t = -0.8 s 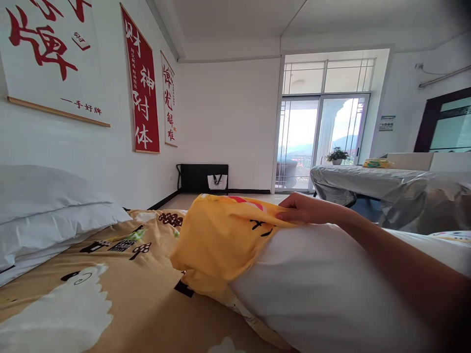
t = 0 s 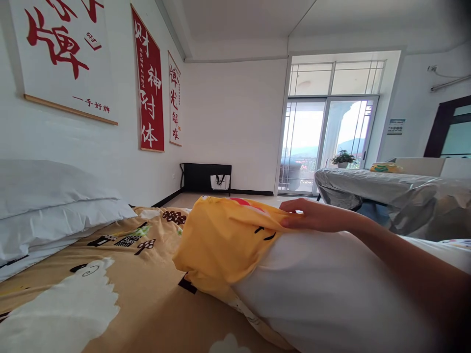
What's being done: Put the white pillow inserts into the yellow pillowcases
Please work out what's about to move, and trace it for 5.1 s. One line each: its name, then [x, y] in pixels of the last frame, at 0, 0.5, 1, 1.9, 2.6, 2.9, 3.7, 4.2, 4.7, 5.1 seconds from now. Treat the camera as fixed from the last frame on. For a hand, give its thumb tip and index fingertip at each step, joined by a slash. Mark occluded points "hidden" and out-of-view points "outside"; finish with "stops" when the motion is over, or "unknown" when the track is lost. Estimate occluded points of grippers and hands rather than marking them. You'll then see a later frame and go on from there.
yellow pillowcase: [222, 241] [225, 239] [221, 241] [228, 232] [246, 241] [245, 239] [234, 245] [233, 253] [227, 252] [241, 251]
white pillow insert: [324, 289] [324, 289] [344, 300] [407, 320] outside [455, 351] [311, 279] stops
right hand: [281, 222]/[289, 225] [272, 230]/[275, 225] [270, 228]/[262, 225] [317, 230]/[314, 202] [321, 271]/[312, 264] [329, 261]/[326, 261] [247, 209]/[251, 223] [238, 216]/[249, 220] [210, 209]/[222, 217] [219, 208]/[234, 211]

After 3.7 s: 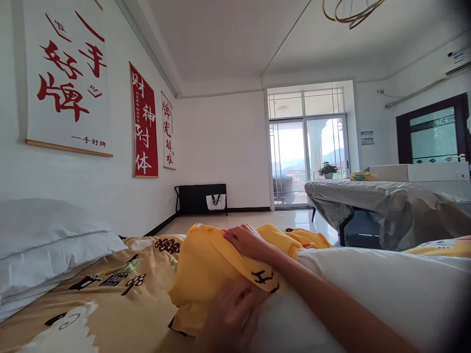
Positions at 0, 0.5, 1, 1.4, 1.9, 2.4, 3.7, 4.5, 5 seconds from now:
yellow pillowcase: [213, 270] [215, 279] [207, 278] [216, 275] [219, 284] [206, 313] [217, 297] [199, 322] [188, 331]
left hand: [251, 305]/[259, 296] [173, 257]/[183, 254] [166, 264]/[167, 258] [176, 291]/[180, 283] [174, 271]/[174, 255] [138, 276]/[141, 274] unknown
right hand: [225, 232]/[231, 246] [216, 240]/[226, 243] [190, 235]/[201, 242] [199, 234]/[211, 236] [198, 242]/[210, 245] [189, 277]/[199, 278] [216, 241]/[222, 251] [166, 268]/[180, 281] [162, 274]/[179, 291]

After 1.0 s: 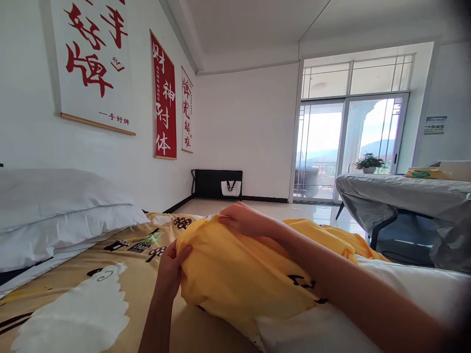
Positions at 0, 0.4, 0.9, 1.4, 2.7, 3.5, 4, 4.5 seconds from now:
yellow pillowcase: [239, 270] [255, 272] [256, 281] [248, 318] [260, 300] [245, 334] [235, 347] [203, 346]
left hand: [193, 247]/[192, 240] [209, 282]/[212, 273] [200, 255]/[199, 238] [165, 257]/[168, 255] unknown
right hand: [220, 220]/[233, 230] [230, 220]/[246, 225] [231, 230]/[247, 235] [225, 271]/[240, 275] [256, 231]/[262, 244] [203, 259]/[221, 278] [202, 269]/[225, 295] [202, 302]/[211, 313]

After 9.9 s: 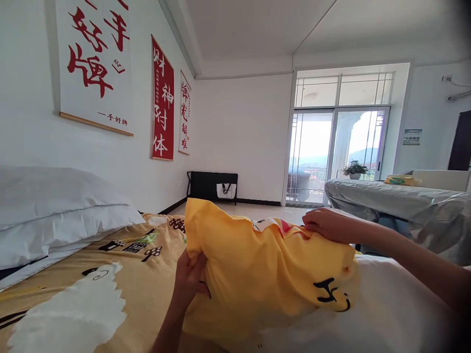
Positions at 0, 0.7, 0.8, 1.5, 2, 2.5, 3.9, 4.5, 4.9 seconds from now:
yellow pillowcase: [258, 273] [236, 300] [234, 301] [237, 290] [237, 303] [234, 301] [238, 280] [241, 274] [239, 274]
left hand: [207, 252]/[206, 249] [172, 253]/[174, 258] [162, 255]/[169, 257] [154, 251]/[173, 251] [189, 263]/[188, 258] [169, 252]/[168, 260] [179, 248]/[189, 239] [200, 261]/[204, 256] [195, 258]/[201, 254]
right hand: [304, 225]/[315, 235] [205, 258]/[212, 250] [208, 256]/[218, 259] [230, 235]/[238, 245] [200, 244]/[207, 250] [197, 253]/[210, 254] [216, 225]/[227, 232] [227, 213]/[239, 219] [223, 216]/[232, 223]

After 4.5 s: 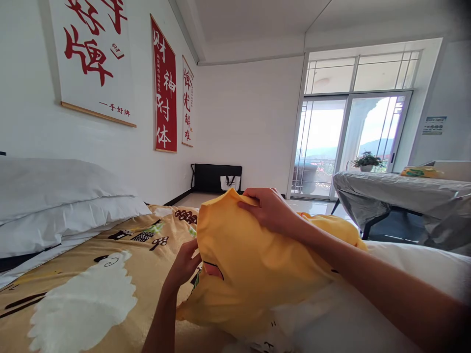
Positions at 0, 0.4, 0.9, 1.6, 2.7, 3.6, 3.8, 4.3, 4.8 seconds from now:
yellow pillowcase: [254, 268] [252, 267] [251, 274] [256, 288] [294, 273] [270, 273] [258, 267] [269, 264] [261, 251]
white pillow insert: [353, 314] [353, 314] [353, 314] [353, 314] [353, 314] outside outside outside outside
left hand: [210, 253]/[213, 248] [205, 249]/[211, 245] [211, 255]/[211, 249] [213, 251]/[206, 251] [198, 211]/[188, 213] outside/[414, 344] [351, 292]/[362, 266] [365, 274]/[358, 267] [354, 249]/[356, 242]
right hand: [239, 204]/[253, 210] [236, 207]/[246, 214] [232, 209]/[243, 217] [246, 243]/[256, 245] [433, 210]/[425, 222] [384, 223]/[382, 229] [390, 235]/[390, 239] [465, 281]/[436, 255] [412, 349]/[385, 300]

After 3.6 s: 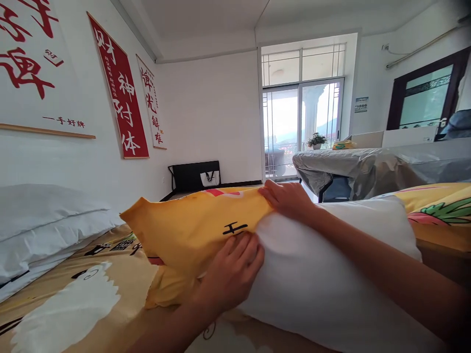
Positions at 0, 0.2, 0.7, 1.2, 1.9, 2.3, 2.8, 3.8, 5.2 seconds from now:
yellow pillowcase: [195, 235] [190, 234] [194, 230] [202, 226] [202, 224] [200, 236] [200, 249] [192, 262] [193, 258]
white pillow insert: [316, 275] [316, 269] [310, 266] [309, 274] [297, 268] [290, 263] [283, 254] [272, 257] [270, 259]
left hand: [250, 265]/[260, 249] [241, 233]/[249, 218] [248, 221]/[250, 219] [258, 210]/[261, 205] [220, 241]/[223, 233] [239, 262]/[236, 266] [255, 284]/[245, 285] [221, 298]/[228, 295] [209, 292]/[203, 311]
right hand: [262, 190]/[268, 193] [266, 196]/[274, 198] [296, 212]/[292, 202] [274, 255]/[270, 235] [273, 230]/[269, 211] [268, 227]/[268, 213] [296, 287]/[277, 269] [260, 287]/[242, 275] [229, 275]/[229, 277]

